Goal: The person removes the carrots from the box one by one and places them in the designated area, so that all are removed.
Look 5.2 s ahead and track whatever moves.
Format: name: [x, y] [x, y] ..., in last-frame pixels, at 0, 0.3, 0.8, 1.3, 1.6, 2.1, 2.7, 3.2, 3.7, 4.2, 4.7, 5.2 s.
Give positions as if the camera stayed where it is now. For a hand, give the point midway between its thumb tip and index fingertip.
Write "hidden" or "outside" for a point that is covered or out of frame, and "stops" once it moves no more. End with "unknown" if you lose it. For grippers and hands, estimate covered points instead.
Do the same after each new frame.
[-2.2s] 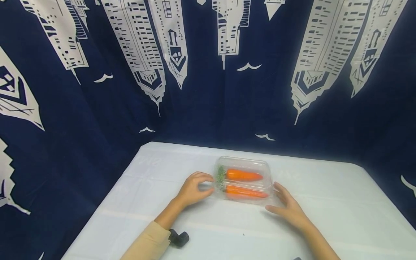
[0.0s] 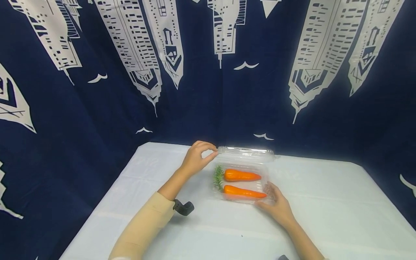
clear plastic clamshell box lid: [245, 154] [246, 149] [245, 144] [245, 141] [245, 140] stops
left hand: [222, 152] [223, 144] [224, 133] [226, 127] [223, 126] [222, 133] [221, 140] [219, 146] [237, 168] [240, 174] stops

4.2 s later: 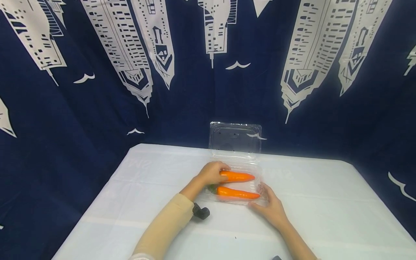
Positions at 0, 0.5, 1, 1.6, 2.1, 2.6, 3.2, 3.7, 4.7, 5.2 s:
shorter orange carrot with green top: [234, 176] [234, 177] [234, 176] [236, 168] [229, 155] [215, 145] [201, 154] [192, 163] [188, 179] [190, 182]
left hand: [234, 174] [233, 176] [233, 176] [235, 170] [229, 160] [218, 150] [206, 157] [197, 167] [193, 181] [194, 184]

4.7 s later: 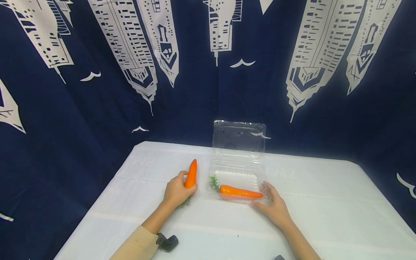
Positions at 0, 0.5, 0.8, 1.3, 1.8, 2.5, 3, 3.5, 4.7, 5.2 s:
longer orange carrot with green top: [239, 192] [239, 192] [239, 192] [239, 192] [239, 192] [239, 192] [239, 192] [239, 192] [239, 188] [238, 181]
left hand: [196, 179] [197, 182] [197, 184] [198, 181] [212, 173] [232, 180] [236, 186] [237, 189] [235, 189] [236, 184]

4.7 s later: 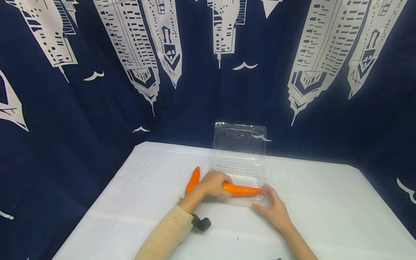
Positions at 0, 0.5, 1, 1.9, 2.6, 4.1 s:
longer orange carrot with green top: [239, 190] [239, 183] [236, 172] [221, 161] [198, 160] [157, 172]
left hand: [236, 191] [237, 186] [236, 177] [223, 167] [201, 166] [159, 178]

